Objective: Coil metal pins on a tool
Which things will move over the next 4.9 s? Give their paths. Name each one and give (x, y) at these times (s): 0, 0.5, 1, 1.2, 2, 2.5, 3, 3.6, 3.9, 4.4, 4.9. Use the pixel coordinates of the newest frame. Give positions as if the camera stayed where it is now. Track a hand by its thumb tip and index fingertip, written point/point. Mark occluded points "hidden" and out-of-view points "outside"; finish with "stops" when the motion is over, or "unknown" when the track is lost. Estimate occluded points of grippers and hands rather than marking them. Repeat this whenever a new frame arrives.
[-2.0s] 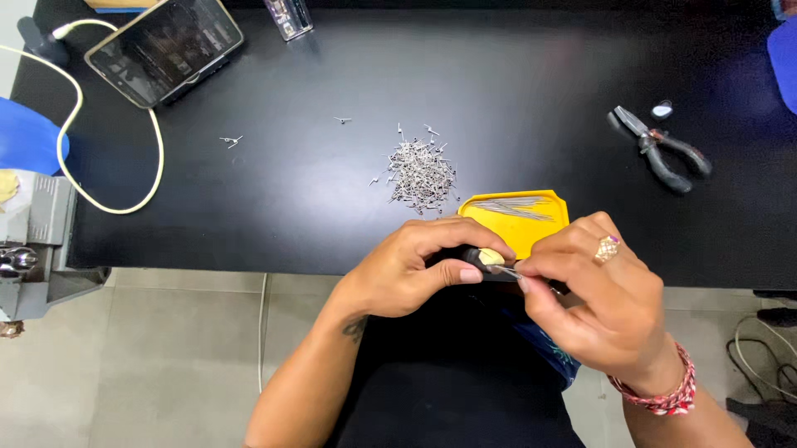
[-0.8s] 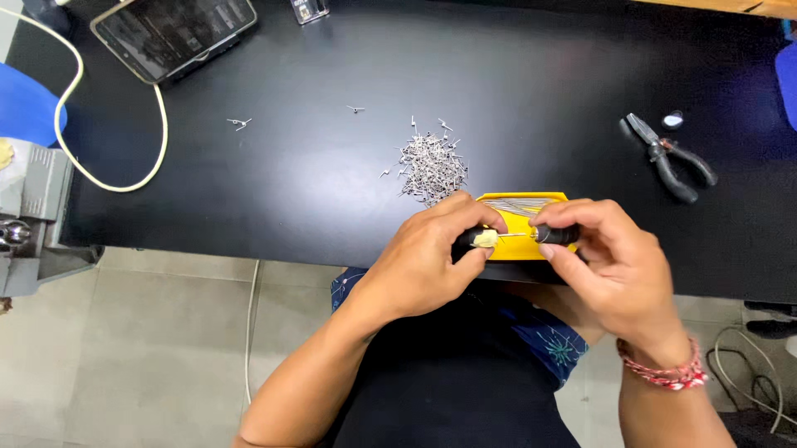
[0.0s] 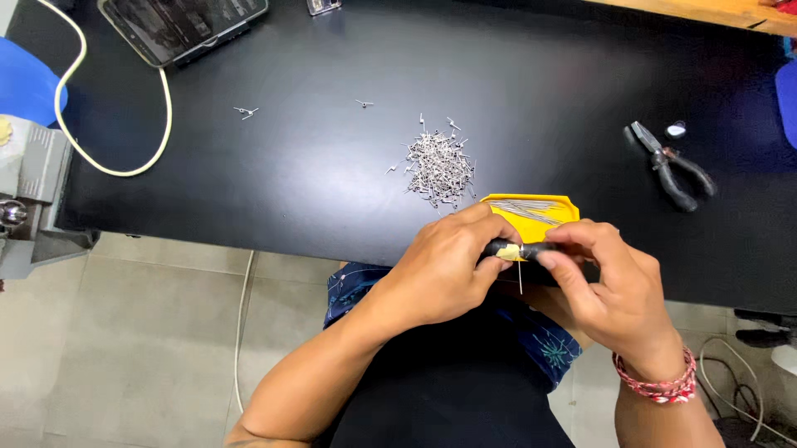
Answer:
black mandrel tool with yellow tip: (497, 249) (498, 245) (505, 250) (504, 244) (509, 239) (494, 221) (414, 174) (490, 231) (501, 242) (490, 242) (491, 240)
black-handled winding tool: (543, 251) (542, 248) (544, 254) (545, 244) (542, 237) (597, 221) (560, 219) (592, 260) (582, 285) (559, 277) (567, 247)
thin metal pin: (519, 274) (517, 275) (522, 251) (517, 261) (522, 236) (545, 217) hidden hidden hidden hidden hidden
thin metal pin: hidden hidden hidden hidden hidden hidden hidden (532, 247) (533, 258) (521, 247) (515, 243)
left hand: (501, 259)/(512, 244) (515, 266)/(503, 238) (495, 258)/(533, 240) (497, 240)/(520, 234) (506, 232)/(535, 225) (520, 237)/(516, 211) (436, 184)/(405, 176) (498, 245)/(523, 226) (506, 254)/(536, 237) (512, 259)/(528, 236) (496, 249)/(516, 234)
right hand: (547, 258)/(554, 234) (537, 263)/(538, 235) (563, 228)/(552, 286) (547, 256)/(556, 243) (554, 235)/(547, 229) (588, 236)/(598, 205) (542, 213)/(545, 212) (558, 241)/(560, 246) (548, 257)/(548, 265) (533, 255)/(527, 252) (545, 259)/(541, 236)

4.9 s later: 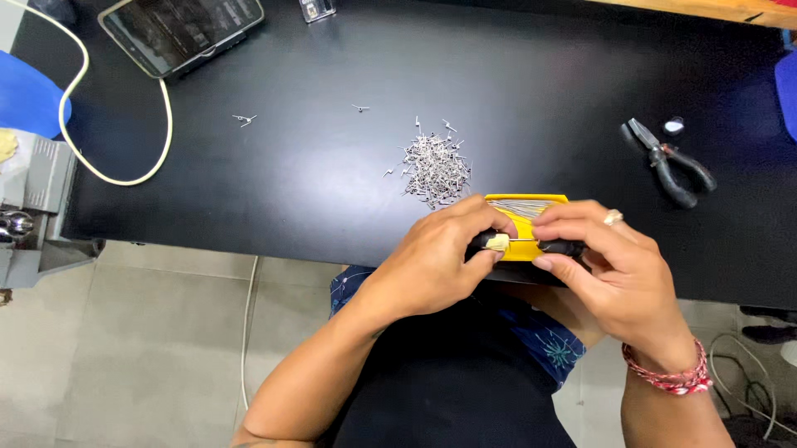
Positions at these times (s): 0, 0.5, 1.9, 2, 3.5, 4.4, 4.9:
black mandrel tool with yellow tip: (486, 241) (492, 245) (504, 236) (505, 240) (448, 208) (481, 243) (475, 235)
black-handled winding tool: (562, 246) (538, 247) (544, 237) (535, 240) (565, 223) (560, 276) (552, 233)
thin metal pin: hidden hidden hidden hidden hidden (519, 246) (499, 236)
left hand: (491, 250)/(510, 234) (501, 255)/(513, 244) (489, 238)/(511, 227) (490, 239)/(534, 217) (472, 224)/(466, 191) (504, 263)/(504, 228) (479, 245)/(500, 231)
right hand: (540, 259)/(535, 236) (541, 252)/(533, 245) (537, 250)/(549, 228) (548, 234)/(552, 273) (549, 212)/(548, 216) (528, 261)/(520, 254) (548, 249)/(550, 226)

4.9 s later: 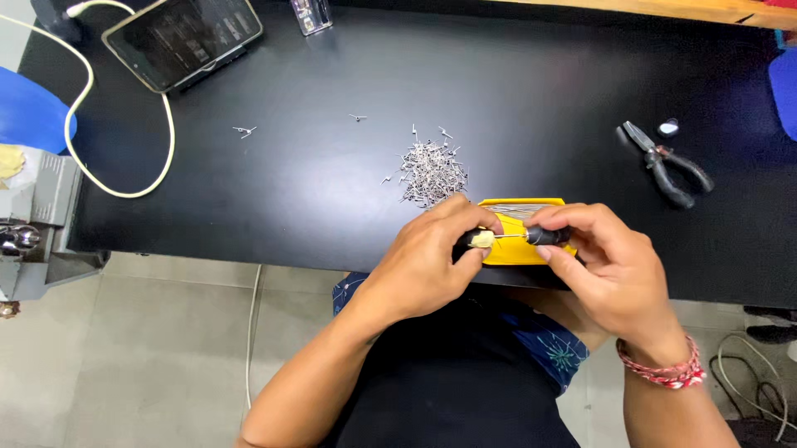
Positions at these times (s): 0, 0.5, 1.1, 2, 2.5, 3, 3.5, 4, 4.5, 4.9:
black mandrel tool with yellow tip: (472, 239) (486, 247) (494, 242) (497, 234) (465, 208) (426, 197) (489, 254) (483, 249) (470, 240) (481, 245)
black-handled winding tool: (548, 235) (531, 248) (532, 242) (533, 234) (628, 207) (558, 220) (568, 281) (563, 271) (547, 237) (529, 247)
thin metal pin: (496, 239) (508, 265) (507, 253) (512, 232) (507, 198) hidden hidden hidden hidden hidden
thin metal pin: hidden hidden hidden hidden hidden hidden (519, 265) (518, 255) (493, 240) (505, 272)
left hand: (476, 248)/(496, 234) (482, 255)/(498, 238) (487, 241)/(507, 231) (486, 230)/(510, 223) (495, 220)/(489, 201) (450, 205)/(443, 190) (494, 268)/(521, 246) (502, 268)/(500, 241) (474, 249)/(496, 234) (492, 253)/(502, 241)
right hand: (545, 251)/(546, 228) (530, 266)/(536, 239) (526, 255)/(538, 233) (527, 247)/(530, 224) (598, 211)/(614, 194) (541, 208)/(541, 214) (534, 265)/(538, 269) (524, 258)/(523, 255) (541, 250)/(541, 225) (530, 256)/(534, 240)

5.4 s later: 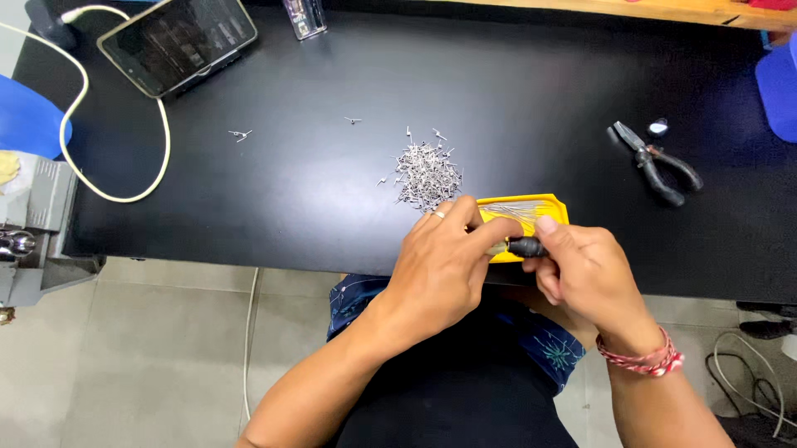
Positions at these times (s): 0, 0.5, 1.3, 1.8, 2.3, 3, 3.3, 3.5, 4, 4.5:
black mandrel tool with yellow tip: (493, 249) (497, 243) (495, 230) (426, 192) (444, 215) (490, 247) (485, 246) (476, 247) (478, 242) (486, 246)
black-handled winding tool: (528, 248) (532, 243) (528, 232) (587, 226) (554, 230) (565, 277) (564, 282) (547, 278) (547, 242) (532, 249)
thin metal pin: (507, 246) (509, 249) (515, 231) hidden hidden hidden hidden hidden hidden hidden
thin metal pin: hidden hidden hidden hidden hidden (521, 261) (520, 255) (508, 248) (502, 244) (507, 268)
left hand: (480, 248)/(514, 235) (492, 240)/(517, 233) (492, 237)/(501, 218) (445, 204)/(413, 205) (465, 234)/(463, 199) (492, 259)/(518, 240) (500, 263)/(517, 241) (497, 264)/(513, 239) (485, 251)/(503, 237) (485, 257)/(498, 239)
right hand: (542, 218)/(542, 275) (547, 211)/(534, 280) (535, 229)/(528, 235) (561, 216)/(552, 217) (541, 217)/(538, 221) (538, 258)/(542, 270) (531, 261)/(527, 260) (518, 256)/(513, 253) (540, 256)/(538, 239) (532, 267)/(533, 235)

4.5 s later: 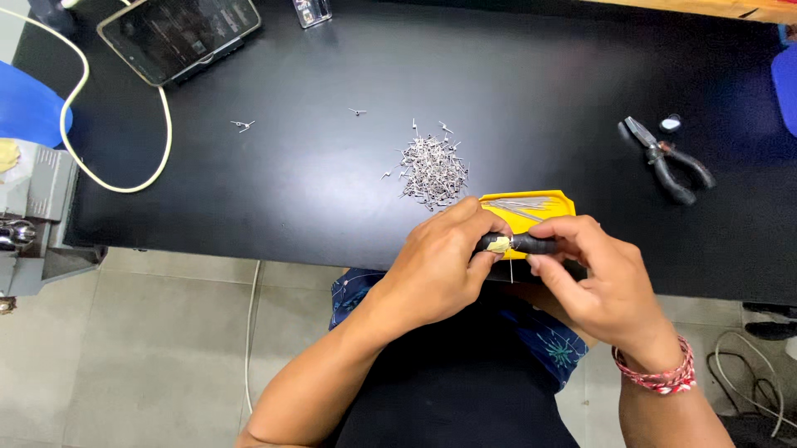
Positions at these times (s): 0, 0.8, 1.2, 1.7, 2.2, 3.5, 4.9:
black mandrel tool with yellow tip: (489, 243) (500, 244) (504, 239) (497, 227) (406, 189) (494, 245) (490, 247)
black-handled winding tool: (536, 245) (536, 244) (536, 237) (555, 226) (569, 224) (568, 279) (536, 247)
thin metal pin: (511, 265) (513, 249) (518, 235) (529, 225) hidden hidden hidden
left hand: (488, 254)/(501, 236) (496, 241)/(522, 233) (503, 237)/(526, 228) (503, 243)/(510, 214) (420, 202)/(388, 205) (502, 258)/(526, 239) (491, 257)/(501, 238)
right hand: (536, 263)/(537, 232) (559, 214)/(534, 256) (550, 223)/(544, 240) (551, 234)/(552, 214) (550, 223)/(546, 213) (526, 261)/(524, 264) (538, 266)/(539, 234)

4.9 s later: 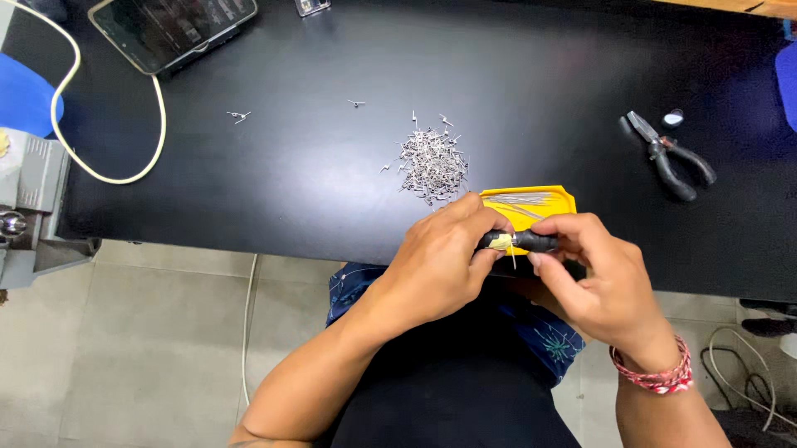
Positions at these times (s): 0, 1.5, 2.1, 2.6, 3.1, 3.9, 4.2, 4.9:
black mandrel tool with yellow tip: (491, 240) (506, 226) (461, 188) (426, 201) (503, 253) (488, 249) (477, 235) (488, 246)
black-handled winding tool: (537, 241) (549, 228) (603, 216) (569, 222) (575, 282) (566, 274) (546, 257) (539, 248)
thin metal pin: (513, 255) (526, 224) hidden hidden hidden hidden hidden hidden
thin metal pin: hidden hidden hidden hidden (530, 263) (524, 252) (503, 234) (514, 252)
left hand: (492, 251)/(502, 232) (493, 238)/(513, 214) (486, 201)/(484, 188) (457, 221)/(445, 175) (506, 265)/(535, 242) (512, 267)/(516, 232) (488, 247)/(510, 228) (499, 256)/(508, 239)
right hand: (538, 260)/(540, 228) (544, 228)/(545, 231) (571, 210)/(568, 205) (553, 214)/(550, 216) (547, 261)/(550, 271) (532, 255)/(528, 256) (516, 248)/(521, 238) (536, 254)/(533, 249)

